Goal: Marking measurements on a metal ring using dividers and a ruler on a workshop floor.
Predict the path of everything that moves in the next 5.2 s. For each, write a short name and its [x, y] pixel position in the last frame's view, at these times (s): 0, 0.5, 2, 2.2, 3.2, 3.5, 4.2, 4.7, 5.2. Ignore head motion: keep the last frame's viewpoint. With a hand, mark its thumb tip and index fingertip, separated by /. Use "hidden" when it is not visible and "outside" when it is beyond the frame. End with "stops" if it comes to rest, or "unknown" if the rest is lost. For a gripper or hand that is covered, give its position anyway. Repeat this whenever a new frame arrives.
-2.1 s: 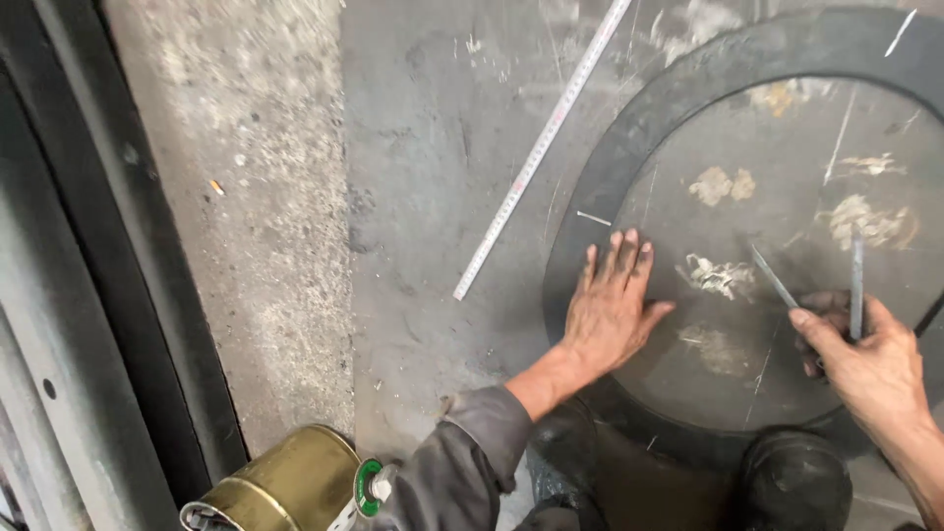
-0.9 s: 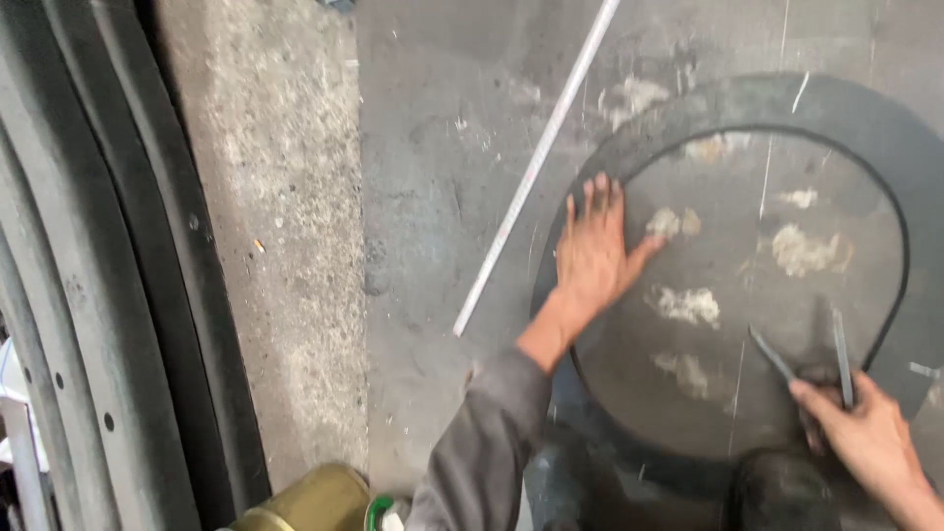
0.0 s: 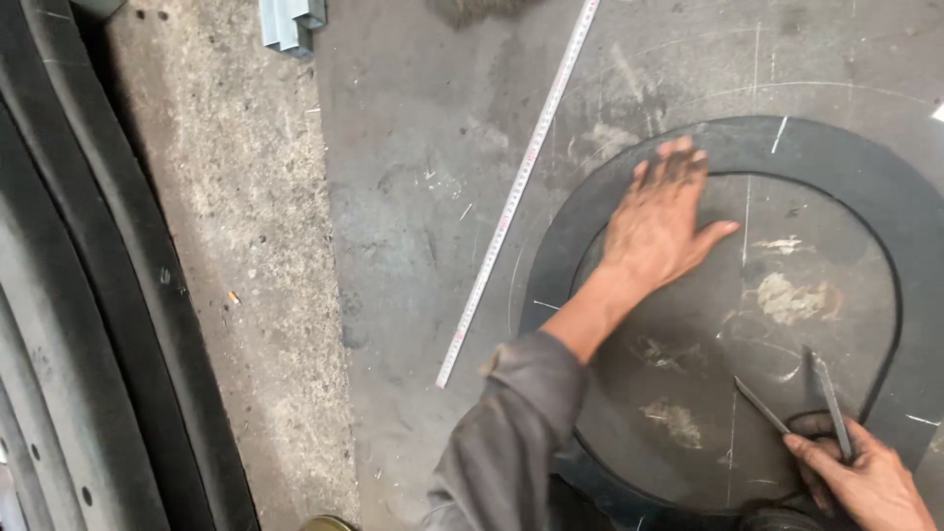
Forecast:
metal dividers: [808, 419] [811, 428] [790, 405] [798, 413] [774, 421] [775, 422] [759, 409] [747, 410] [750, 412]
dark flat oval ring: [735, 332] [754, 342] [738, 341] [740, 345] [727, 354] [729, 361] [732, 358] [717, 352] [725, 355]
left hand: [733, 225]/[691, 154] [787, 224]/[726, 146] [883, 264]/[849, 174] [922, 284]/[896, 186] [905, 298]/[874, 193] [910, 332]/[915, 247] [901, 307]/[879, 206] [900, 314]/[901, 231] [875, 266]/[873, 197]
right hand: [795, 442]/[810, 438] [798, 451]/[812, 443] [778, 424]/[793, 428] [778, 425]/[789, 430] [758, 438]/[773, 442] [755, 440]/[764, 435] [745, 433]/[763, 416] [740, 433]/[756, 422] [745, 439]/[758, 433]

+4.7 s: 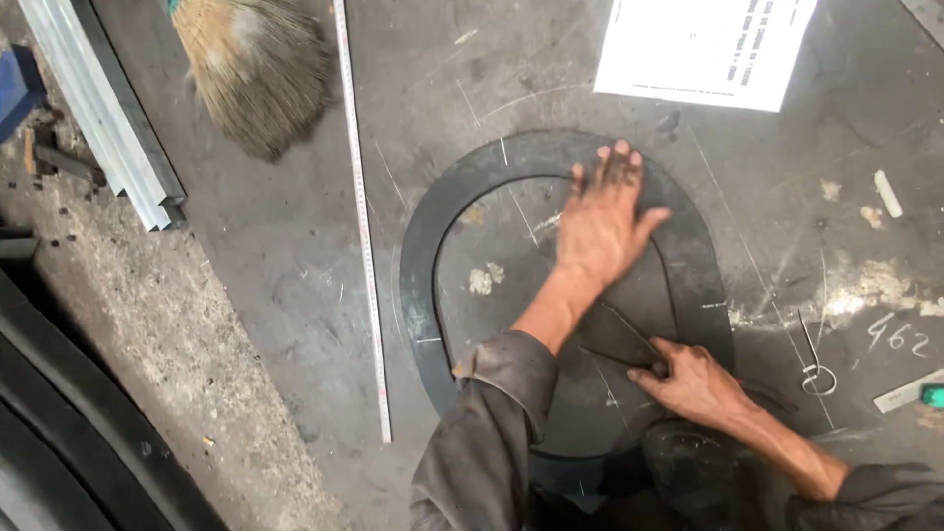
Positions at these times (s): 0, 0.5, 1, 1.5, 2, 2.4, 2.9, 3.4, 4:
metal dividers: [637, 350] [638, 351] [638, 360] [631, 205] [593, 218] [598, 206] [597, 200] [632, 205] [645, 216]
dark flat oval ring: [563, 316] [567, 316] [571, 320] [609, 325] [576, 315] [579, 311] [582, 313] [586, 319] [591, 320]
left hand: [672, 222]/[635, 160] [633, 194]/[597, 146] [618, 227]/[584, 176] [488, 221]/[454, 189] [479, 220]/[447, 188] [479, 223]/[446, 190] stops
right hand: [634, 374]/[654, 356] [639, 377]/[657, 365] [637, 379]/[658, 360] [616, 211]/[632, 219] [588, 215]/[612, 222] [578, 211]/[597, 219] [579, 208]/[598, 209] [605, 210]/[628, 215] [620, 221]/[637, 226]

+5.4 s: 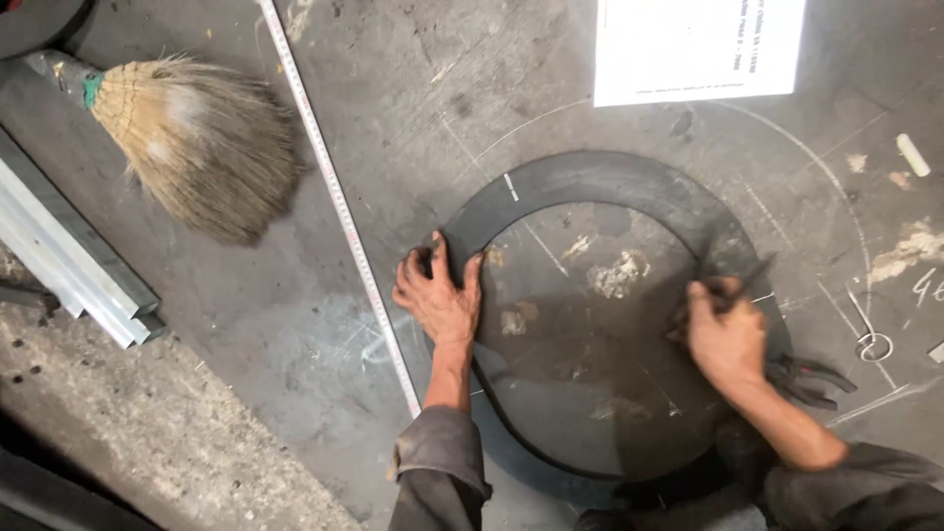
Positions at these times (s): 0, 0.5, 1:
metal dividers: [726, 283] [682, 331] [596, 479]
dark flat oval ring: [612, 336] [586, 331] [586, 331]
left hand: [477, 258]/[435, 234] [469, 296]/[433, 273] [523, 479]/[536, 450]
right hand: [690, 285]/[690, 290] [669, 355]/[678, 347] [585, 506]/[599, 466]

